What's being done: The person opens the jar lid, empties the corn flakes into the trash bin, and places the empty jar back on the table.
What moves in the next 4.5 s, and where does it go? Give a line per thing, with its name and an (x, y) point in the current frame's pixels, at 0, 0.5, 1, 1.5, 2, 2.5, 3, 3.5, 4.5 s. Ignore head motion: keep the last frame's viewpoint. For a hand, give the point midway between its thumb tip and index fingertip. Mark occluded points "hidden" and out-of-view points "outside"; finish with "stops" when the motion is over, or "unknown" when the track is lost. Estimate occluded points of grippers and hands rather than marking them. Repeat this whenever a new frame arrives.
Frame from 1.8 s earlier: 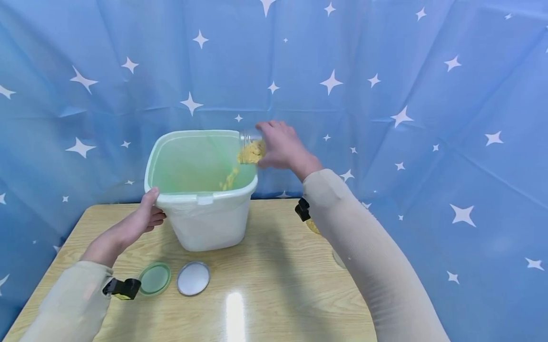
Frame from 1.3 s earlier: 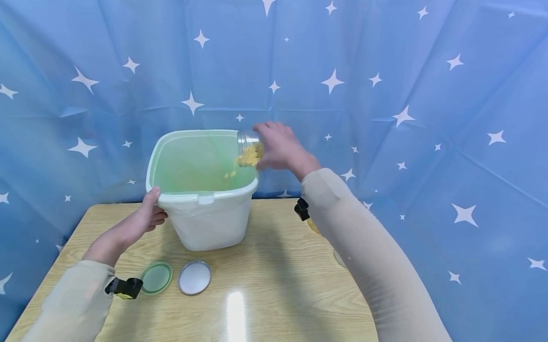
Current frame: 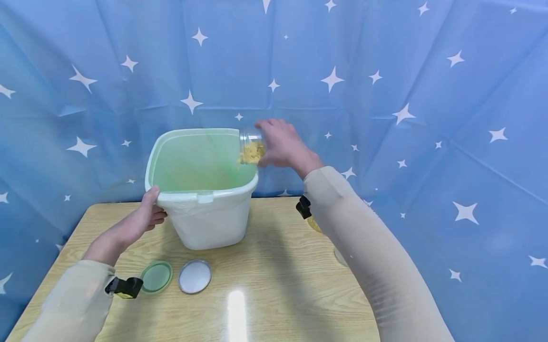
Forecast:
short clear jar: (255, 147) (257, 147) (258, 145) (258, 146) (260, 147) (261, 145) (258, 144) (253, 143) (241, 149)

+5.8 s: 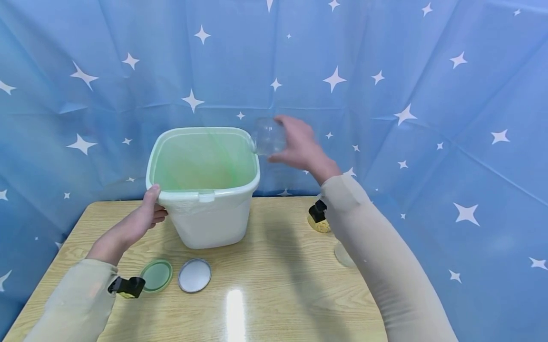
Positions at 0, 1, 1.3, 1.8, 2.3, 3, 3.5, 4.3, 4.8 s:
short clear jar: (271, 138) (292, 180) (289, 200) (288, 224) (297, 234) (314, 249) (319, 252) (325, 254) (325, 253)
right hand: (277, 138) (299, 182) (296, 201) (297, 224) (307, 235) (323, 252) (329, 253) (335, 256) (336, 249)

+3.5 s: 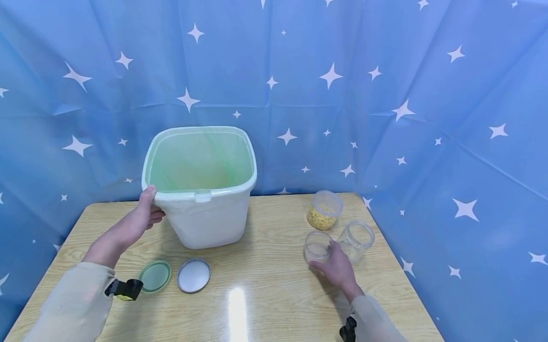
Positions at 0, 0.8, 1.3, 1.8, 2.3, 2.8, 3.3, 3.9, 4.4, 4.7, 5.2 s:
clear screw-top jar of corn flakes: (325, 211) (325, 211) (325, 211) (325, 211) (321, 211) (297, 215) (278, 226) (279, 228) (279, 227) (277, 228) (273, 232)
translucent plastic jar lid: (327, 203) (327, 203) (327, 203) (327, 203) (326, 202) (302, 206) (282, 217) (282, 219) (282, 219) (280, 217) (273, 217)
right hand: (327, 251) (334, 254) (335, 247) (334, 214) (324, 208) (305, 216) (287, 229) (291, 235) (288, 234) (285, 235) (283, 236)

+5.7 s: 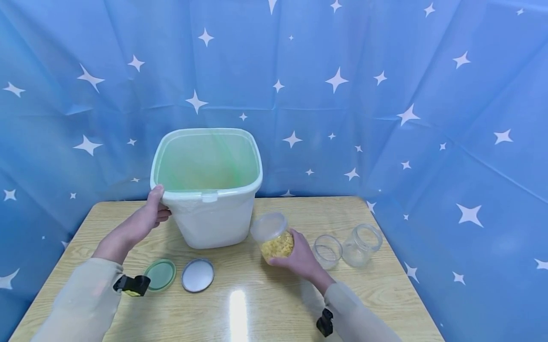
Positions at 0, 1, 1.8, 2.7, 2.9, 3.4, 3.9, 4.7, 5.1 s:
clear screw-top jar of corn flakes: (274, 239) (271, 247) (270, 257) (267, 268) (267, 267) (267, 266) (267, 270) stops
translucent plastic jar lid: (269, 226) (261, 238) (255, 253) (250, 265) (250, 265) (252, 259) (252, 261) (252, 258) (251, 262)
right hand: (283, 245) (284, 252) (283, 258) (278, 266) (278, 267) (279, 267) (276, 272) (275, 272) (271, 272)

